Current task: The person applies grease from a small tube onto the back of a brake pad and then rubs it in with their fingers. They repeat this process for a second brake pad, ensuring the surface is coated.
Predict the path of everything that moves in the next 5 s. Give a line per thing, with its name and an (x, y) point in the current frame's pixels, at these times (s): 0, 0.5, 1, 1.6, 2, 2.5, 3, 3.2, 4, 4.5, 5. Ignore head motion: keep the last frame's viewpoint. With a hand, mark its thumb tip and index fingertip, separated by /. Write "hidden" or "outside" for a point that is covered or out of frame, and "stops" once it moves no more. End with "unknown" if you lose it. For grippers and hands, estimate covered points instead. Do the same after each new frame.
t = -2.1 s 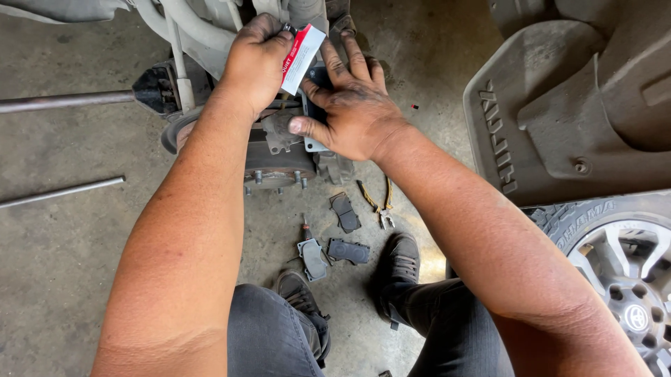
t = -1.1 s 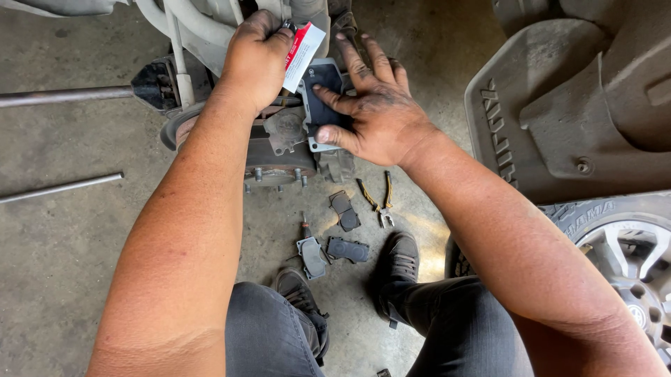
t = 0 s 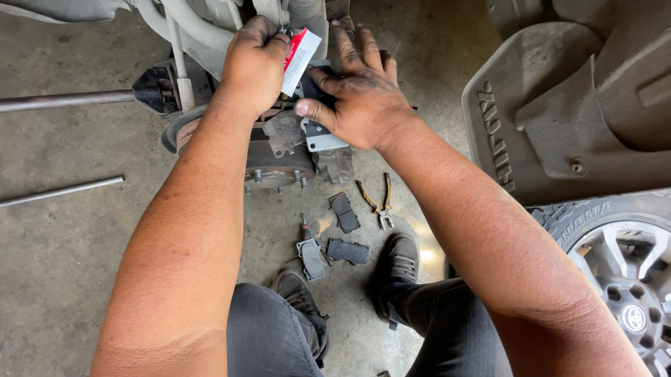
right hand: (297, 107)/(305, 68) (342, 174)/(338, 131) (328, 150)/(310, 102) (322, 193)/(305, 129) (330, 174)/(324, 115) (319, 168)/(336, 109) (310, 134)/(337, 82) (323, 161)/(340, 98) (302, 141)/(337, 76) (306, 138)/(340, 90) (305, 139)/(343, 95)

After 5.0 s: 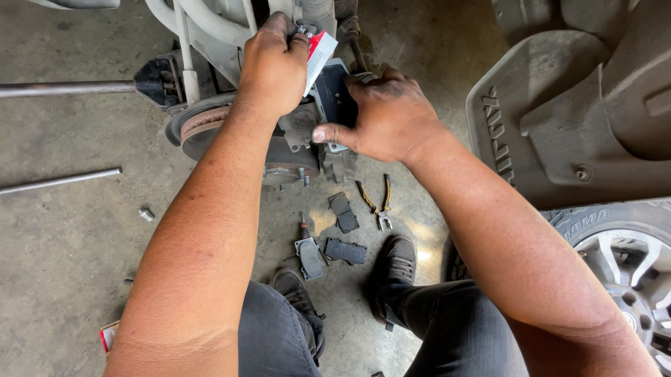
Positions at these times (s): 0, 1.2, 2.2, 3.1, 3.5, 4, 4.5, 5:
right hand: (314, 138)/(352, 96) (354, 157)/(353, 120) (329, 185)/(339, 123) (319, 180)/(351, 89) (322, 208)/(333, 119) (298, 145)/(319, 82) (302, 134)/(326, 80) (325, 153)/(360, 101)

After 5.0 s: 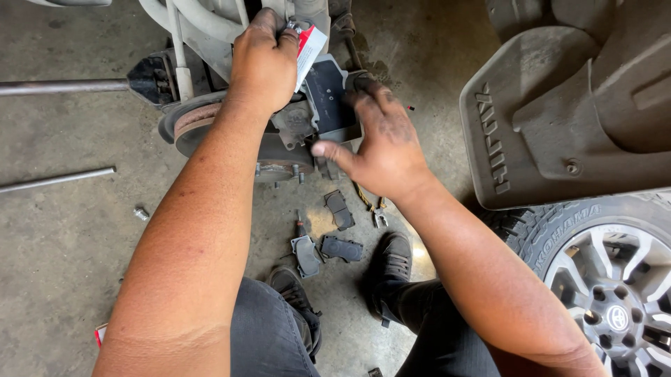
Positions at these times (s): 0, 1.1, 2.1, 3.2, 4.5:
red and white grease packet: (308, 50) (283, 161) (272, 127) (277, 140) (264, 148)
brake pad with black backing: (329, 97) (322, 93) (348, 124) (328, 126) (326, 125)
gray metal brake pad shim: (294, 121) (294, 120) (324, 96) (326, 121) (328, 121)
left hand: (288, 30)/(284, 43) (278, 130)/(283, 128) (283, 98)/(277, 96) (291, 120)/(277, 114) (276, 124)/(276, 112)
right hand: (316, 150)/(351, 98) (314, 136)/(356, 68) (352, 147)/(376, 80) (343, 157)/(352, 98) (348, 159)/(377, 102)

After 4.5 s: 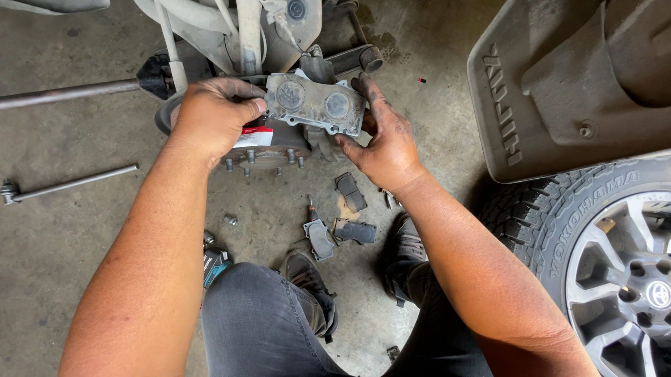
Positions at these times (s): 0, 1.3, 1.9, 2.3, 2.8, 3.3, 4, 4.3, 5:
red and white grease packet: (255, 134) (267, 138) (287, 169) (294, 193) (305, 214) (310, 229) (322, 219) (328, 221) (332, 214)
brake pad with black backing: (316, 106) (316, 107) (332, 125) (341, 152) (333, 178) (334, 191) (352, 184) (342, 182) (340, 183)
gray metal brake pad shim: (315, 102) (316, 105) (332, 123) (341, 151) (330, 176) (332, 190) (351, 185) (340, 180) (364, 157)
left hand: (264, 109)/(264, 97) (283, 115)/(274, 104) (304, 138)/(294, 126) (320, 161)/(311, 149) (327, 187)/(320, 176) (322, 201)/(317, 187) (341, 181)/(344, 164) (337, 184)/(331, 178) (339, 171)/(334, 178)
right hand: (341, 139)/(366, 77) (348, 125)/(370, 74) (366, 127)/(377, 87) (364, 137)/(379, 92) (339, 204)/(343, 178) (337, 215)/(342, 193) (359, 185)/(362, 165) (347, 207)/(352, 180) (346, 189)/(349, 185)

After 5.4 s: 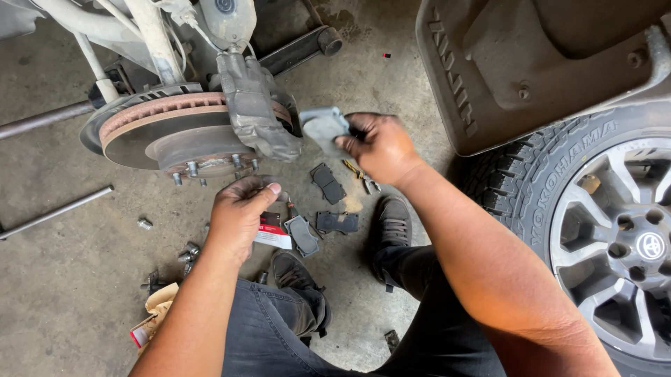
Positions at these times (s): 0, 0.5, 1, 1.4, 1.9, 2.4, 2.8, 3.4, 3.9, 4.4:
red and white grease packet: (272, 232) (205, 141) (197, 111) (196, 113) (198, 113) (200, 113) stops
brake pad with black backing: (328, 131) (308, 87) (293, 90) (291, 91) (288, 92) (289, 95) (294, 97) (288, 94) (277, 90) (283, 93)
gray metal brake pad shim: (328, 133) (308, 89) (293, 92) (291, 93) (288, 93) (289, 96) (293, 98) (287, 96) (277, 91) (283, 95)
left hand: (285, 187)/(281, 183) (180, 66)/(175, 70) (172, 37)/(164, 41) (173, 39)/(163, 44) (174, 42)/(164, 45) (173, 42)/(164, 45) (178, 43)/(167, 46) (178, 43)/(166, 46) (177, 43)/(164, 44) (178, 44)/(169, 48)
right hand: (335, 144)/(337, 131) (317, 94)/(315, 89) (305, 94)/(301, 84) (304, 97)/(299, 85) (295, 98)/(289, 82) (294, 103)/(290, 83) (300, 103)/(301, 85) (295, 81)/(295, 86) (269, 69)/(281, 84) (271, 62)/(275, 77)

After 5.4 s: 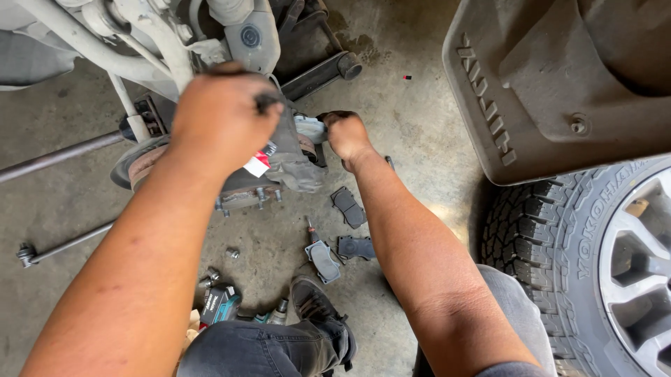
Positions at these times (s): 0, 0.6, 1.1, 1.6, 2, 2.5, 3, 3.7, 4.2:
red and white grease packet: (259, 161) (279, 157) (292, 154) (292, 156) (299, 155) (298, 155) (294, 161) stops
brake pad with black backing: (310, 129) (325, 130) (327, 129) (331, 129) (329, 131) (325, 132) (330, 129) (329, 124) (323, 128)
gray metal brake pad shim: (310, 131) (325, 132) (327, 131) (331, 131) (329, 132) (325, 134) (330, 131) (329, 126) hidden
left hand: (279, 105)/(276, 101) (304, 110)/(308, 115) (303, 111)/(312, 111) (304, 108)/(315, 108) (306, 110)/(318, 111) (302, 115)/(318, 116) (293, 120)/(311, 122) (304, 93)/(306, 109) (305, 89)/(308, 105)
right hand: (328, 124)/(322, 130) (338, 110)/(331, 108) (343, 110)/(335, 124) (347, 111)/(338, 130) (345, 114)/(333, 135) (340, 120)/(333, 132) (341, 76)/(330, 92) (404, 40)/(379, 45) (352, 32)/(352, 54)

